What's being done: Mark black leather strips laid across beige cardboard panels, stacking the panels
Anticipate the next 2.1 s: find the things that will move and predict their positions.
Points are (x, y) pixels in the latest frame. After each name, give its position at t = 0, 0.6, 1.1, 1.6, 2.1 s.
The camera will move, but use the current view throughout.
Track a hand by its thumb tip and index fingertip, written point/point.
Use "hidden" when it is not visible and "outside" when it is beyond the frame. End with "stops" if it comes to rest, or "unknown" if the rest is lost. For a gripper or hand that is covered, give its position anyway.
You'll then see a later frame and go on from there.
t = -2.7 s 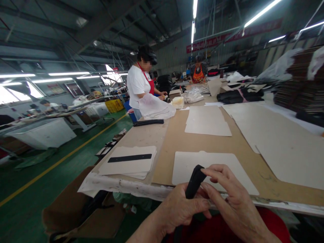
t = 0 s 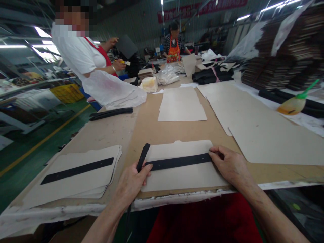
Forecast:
left hand: (152, 163)/(148, 168) (150, 162)/(148, 161) (151, 161)/(149, 165) stops

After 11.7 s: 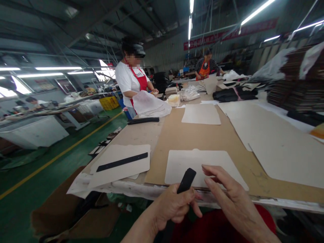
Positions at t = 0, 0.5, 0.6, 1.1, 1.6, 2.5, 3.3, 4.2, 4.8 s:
bundle of black leather strips: (185, 183) (191, 184) (191, 185) (193, 200) (164, 162) (164, 162) (165, 162) (170, 160) (171, 159)
black leather strip: hidden (201, 187) (203, 189) (208, 213) (196, 167) (196, 166) (195, 166) (200, 167) (201, 167)
left hand: (198, 191)/(200, 200) (194, 183)/(207, 202) (194, 184)/(204, 203) (207, 225)/(206, 217) (172, 171)/(170, 170) (172, 166)/(167, 167) (173, 166)/(169, 168) (171, 164)/(170, 166) (171, 164)/(169, 165)
right hand: (209, 180)/(203, 170) (211, 189)/(202, 182) (215, 192)/(207, 189) (217, 202)/(214, 205) (227, 161)/(228, 161) (227, 160)/(228, 160) (226, 161)/(226, 161) (228, 166)/(231, 167) (229, 167)/(232, 168)

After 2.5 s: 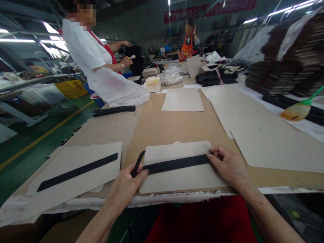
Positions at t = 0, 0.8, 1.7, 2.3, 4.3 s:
bundle of black leather strips: (137, 165) (138, 166) (145, 161) (148, 159) (84, 160)
black leather strip: (176, 164) (175, 164) (180, 164) (181, 163) (126, 145)
beige cardboard panel: (180, 168) (180, 168) (180, 168) (180, 168) (126, 151)
left hand: (148, 169)/(143, 170) (149, 169)/(144, 171) (147, 166)/(147, 167) (148, 165)/(146, 167) (55, 172)/(77, 158)
right hand: (209, 154)/(210, 153) (209, 155)/(209, 154) (211, 158)/(213, 158) (211, 159)/(214, 158) (172, 146)/(160, 138)

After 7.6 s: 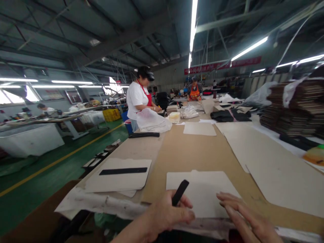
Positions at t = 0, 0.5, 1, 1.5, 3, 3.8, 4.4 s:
bundle of black leather strips: (179, 193) (195, 201) (175, 203) (167, 186) (167, 186) (169, 184) (170, 185)
black leather strip: hidden hidden (215, 212) (198, 192) (198, 195) (203, 196) (203, 196)
left hand: (192, 221)/(188, 208) (216, 226)/(209, 223) (186, 211)/(186, 218) (175, 191)/(172, 189) stops
right hand: (230, 216)/(220, 205) (208, 205)/(201, 190) (241, 205)/(247, 211) (229, 186)/(229, 186) (229, 187)/(228, 185) (230, 192)/(232, 192) (229, 191)/(231, 191)

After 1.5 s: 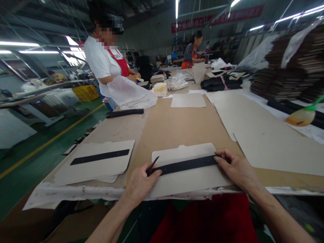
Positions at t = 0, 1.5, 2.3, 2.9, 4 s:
bundle of black leather strips: (151, 166) (151, 166) (154, 163) (155, 164) (169, 175)
left hand: (159, 170)/(157, 168) (160, 170)/(157, 169) (159, 168)/(158, 169) (159, 168)/(158, 168) (168, 182)/(169, 169)
right hand: (216, 157)/(216, 156) (215, 158)/(215, 155) (215, 161)/(217, 161) (216, 161)/(217, 161) (217, 170)/(210, 169)

